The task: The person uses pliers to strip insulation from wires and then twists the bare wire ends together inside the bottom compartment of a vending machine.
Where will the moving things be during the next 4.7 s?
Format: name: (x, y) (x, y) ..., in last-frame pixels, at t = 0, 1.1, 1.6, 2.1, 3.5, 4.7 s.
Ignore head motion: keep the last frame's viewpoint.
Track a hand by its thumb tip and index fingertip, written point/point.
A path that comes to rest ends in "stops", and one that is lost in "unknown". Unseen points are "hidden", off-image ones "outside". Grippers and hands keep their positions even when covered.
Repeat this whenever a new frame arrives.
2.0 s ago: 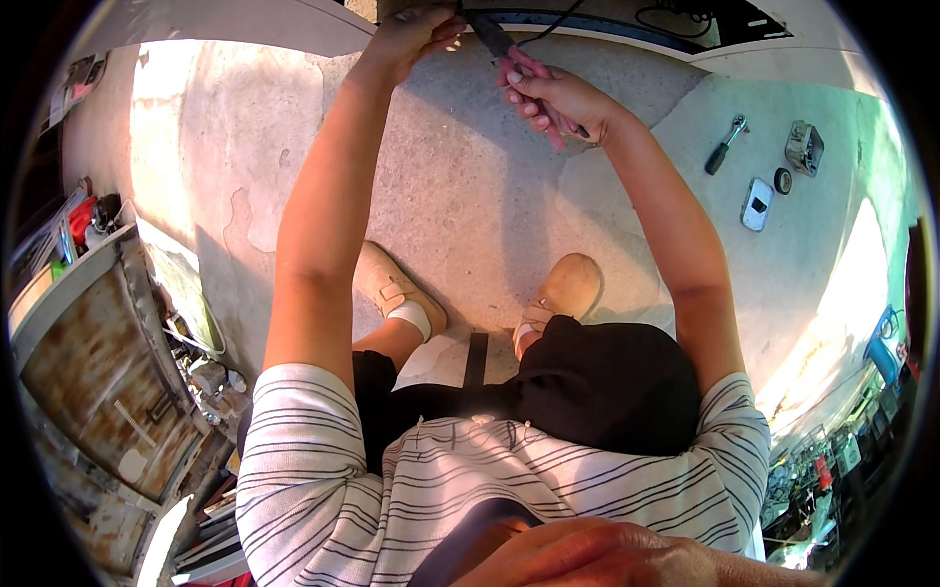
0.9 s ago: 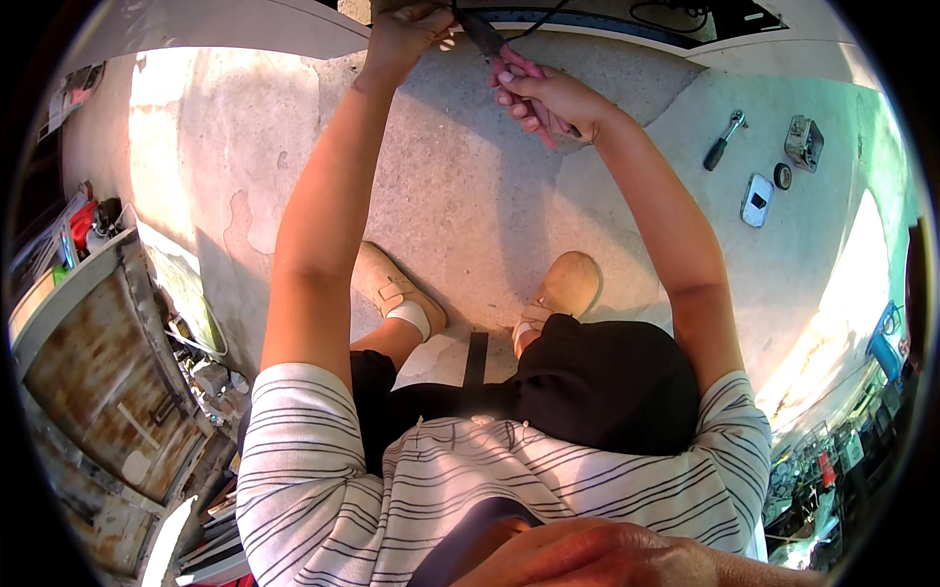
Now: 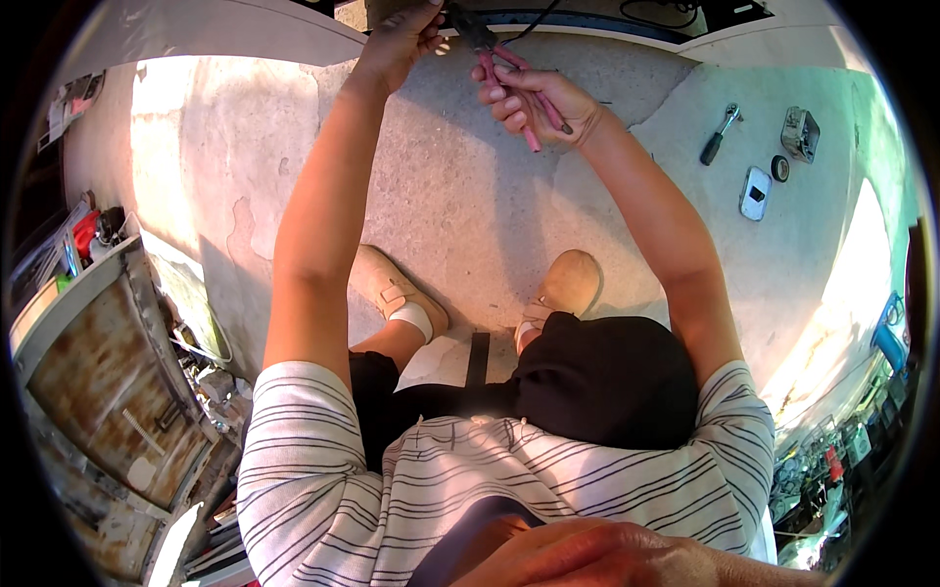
red-handled pliers: (502, 66) (535, 64) (509, 45) (500, 41) stops
left hand: (426, 1)/(433, 14) (443, 23)/(453, 19) (433, 23)/(446, 21) (432, 21)/(441, 22) (441, 26)/(444, 21) outside
right hand: (499, 69)/(471, 77) (531, 92)/(537, 87) (507, 66)/(515, 57) (500, 64)/(500, 41) (499, 63)/(504, 41) (504, 56)/(517, 50)

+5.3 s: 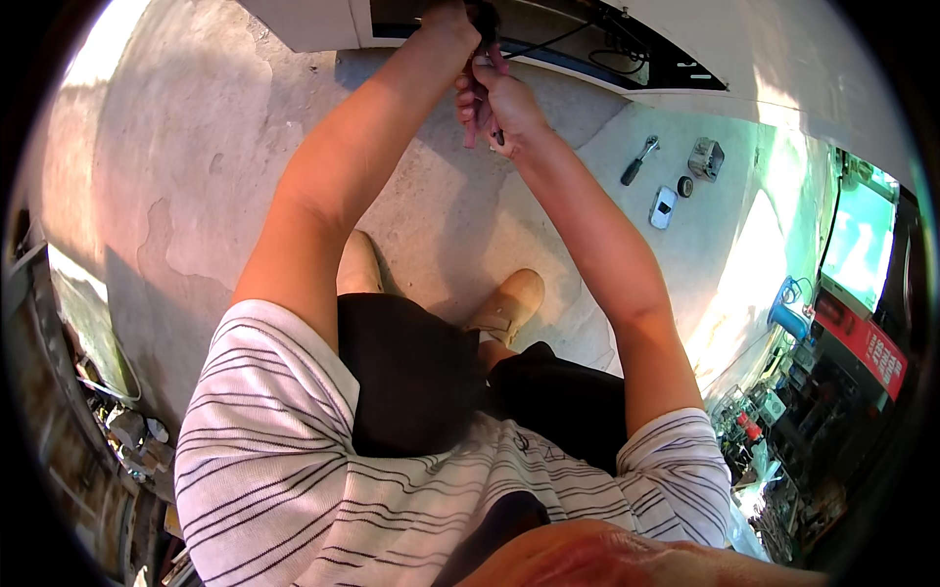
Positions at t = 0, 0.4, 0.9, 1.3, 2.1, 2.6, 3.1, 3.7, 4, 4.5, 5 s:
red-handled pliers: (486, 68) (498, 65) (517, 74) (490, 68) (496, 68) (491, 66) stops
left hand: outside outside (436, 7)/(450, 14) (452, 26)/(448, 29) (440, 36)/(439, 40) (435, 30)/(433, 44) (433, 32)/(432, 39) (434, 31)/(435, 34) (428, 29)/(434, 33) stops
right hand: (475, 55)/(466, 70) (488, 49)/(479, 52) (506, 79)/(499, 78) (495, 82)/(498, 67) (496, 90)/(495, 87) (491, 88)/(494, 69) (487, 89)/(490, 70) (490, 83)/(491, 65) (483, 89)/(488, 81) (484, 88)/(488, 75) (485, 89)/(492, 73)

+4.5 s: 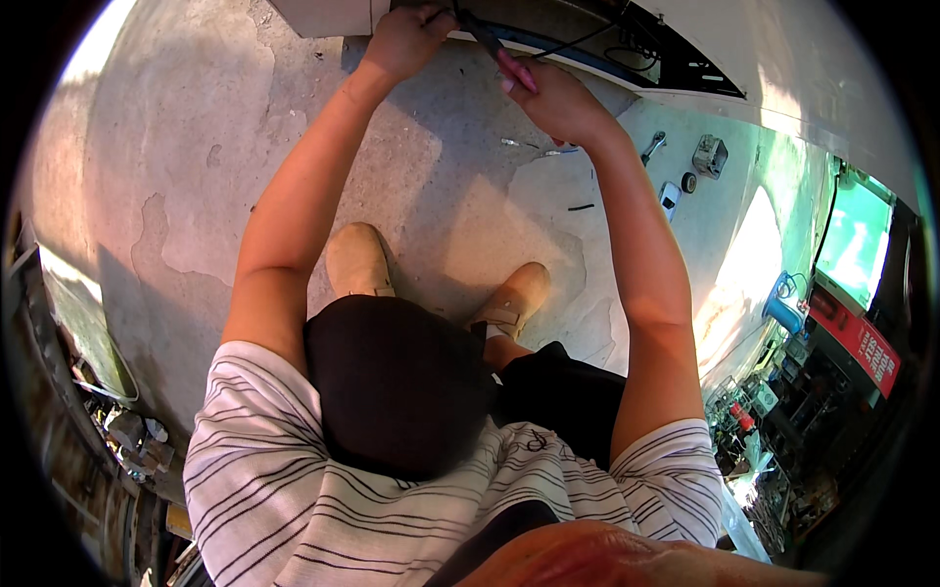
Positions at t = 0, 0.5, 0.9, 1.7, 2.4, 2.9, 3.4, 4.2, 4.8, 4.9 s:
red-handled pliers: (507, 60) (504, 59) (507, 64) (509, 65) (510, 62) (507, 70) (522, 61) (495, 111) stops
left hand: (444, 18)/(446, 22) (441, 14)/(444, 24) (442, 17)/(445, 24) (443, 15)/(446, 26) (445, 14)/(443, 23) (429, 13)/(440, 24) (445, 2)/(450, 14) (467, 13)/(464, 11) stops
right hand: (502, 81)/(505, 67) (503, 82)/(509, 65) (502, 91)/(510, 93) (504, 90)/(506, 82) (510, 81)/(512, 65) (499, 79)/(488, 88) (506, 74)/(488, 79) (480, 15)/(472, 5) (478, 16)/(486, 16) (478, 13)/(486, 14)

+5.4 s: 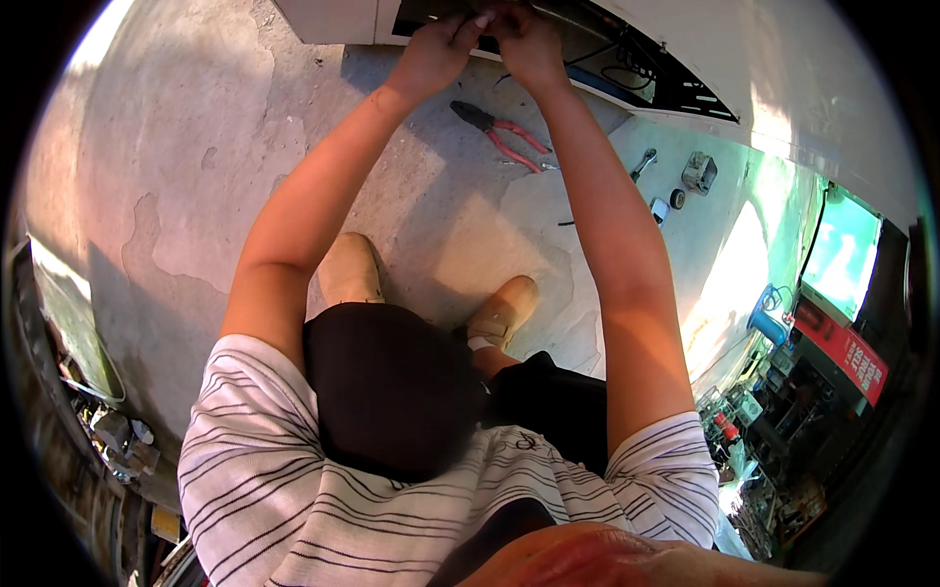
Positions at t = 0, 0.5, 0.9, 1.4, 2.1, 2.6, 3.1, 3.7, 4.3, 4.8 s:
black wire with stripped end: (480, 19) (464, 11) (453, 5) outside (476, 3) (480, 2) (472, 3) (473, 1) (483, 3) (486, 2)
left hand: (482, 22)/(473, 32) (481, 6)/(474, 10) (467, 5)/outside (473, 1)/outside (473, 2)/outside outside outside outside outside/(483, 9) (483, 8)/outside
right hand: (490, 12)/(489, 11) (487, 1)/outside outside outside (480, 2)/outside outside/(481, 3) (476, 3)/(478, 3) outside (496, 10)/outside (489, 1)/outside

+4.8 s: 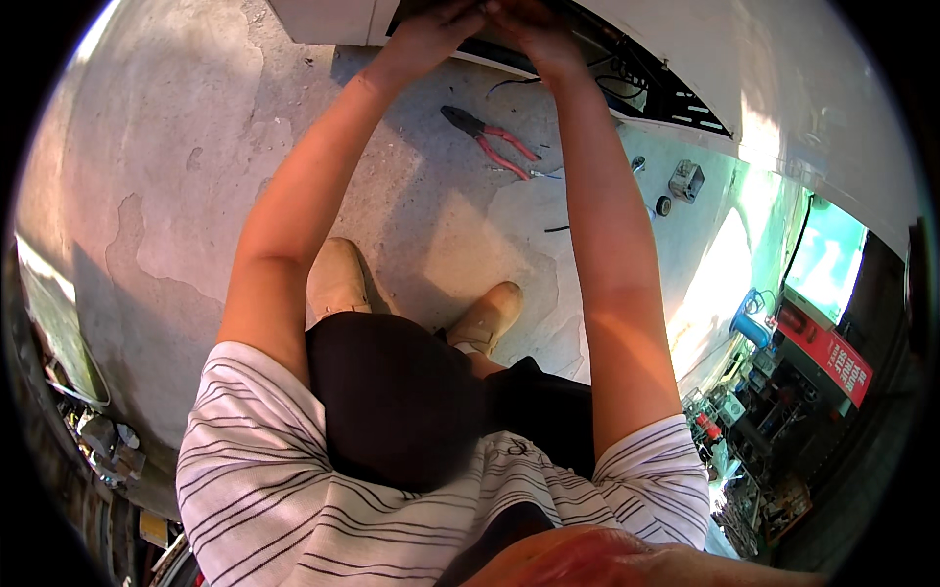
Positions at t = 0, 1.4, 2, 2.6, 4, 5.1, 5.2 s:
red-handled pliers: (486, 135) (486, 135) (482, 132) (478, 155) (494, 81) stops
black wire with stripped end: (479, 6) (481, 22) (462, 22) (444, 24) (436, 33) stops
left hand: (476, 13)/(470, 1) (461, 32)/(461, 19) (461, 23)/(452, 21) (424, 22)/(434, 21) (432, 48)/(431, 35) (428, 43)/(428, 32) (428, 41)/(429, 31)
right hand: (482, 5)/(477, 2) (491, 14)/(491, 16) (487, 159)/(511, 129) (466, 184)/(467, 181) (493, 99)/(493, 91) (488, 94)/(498, 100) (487, 93)/(494, 103)

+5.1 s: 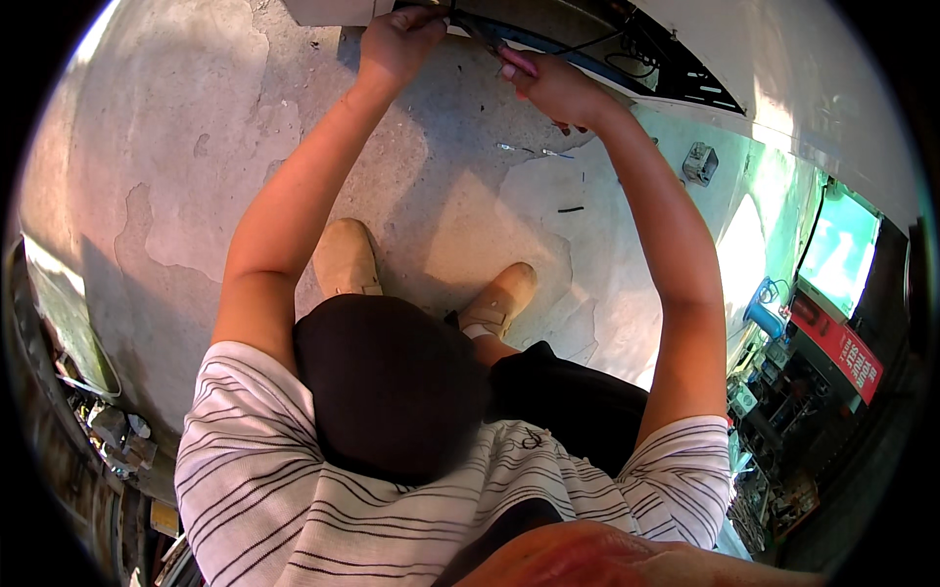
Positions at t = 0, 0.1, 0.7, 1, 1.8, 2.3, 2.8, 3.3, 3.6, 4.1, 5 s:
red-handled pliers: (507, 56) (505, 57) (503, 64) (524, 56) (510, 36) (522, 47) (529, 45) (534, 48) stops
black wire with stripped end: (448, 12) (445, 12) (446, 10) (469, 6) hidden hidden hidden hidden hidden hidden hidden
left hand: (439, 22)/(439, 12) (439, 19)/(440, 11) (438, 17)/(443, 5) (474, 2)/outside outside outside outside outside outside outside outside
right hand: (501, 71)/(511, 77) (500, 70)/(507, 80) (491, 77)/(490, 92) (510, 74)/(517, 86) (503, 46)/(509, 43) (514, 62)/(506, 59) (522, 59)/(518, 69) (526, 63)/(539, 53) (533, 70)/(546, 63) (535, 73)/(548, 66) (535, 66)/(547, 57)

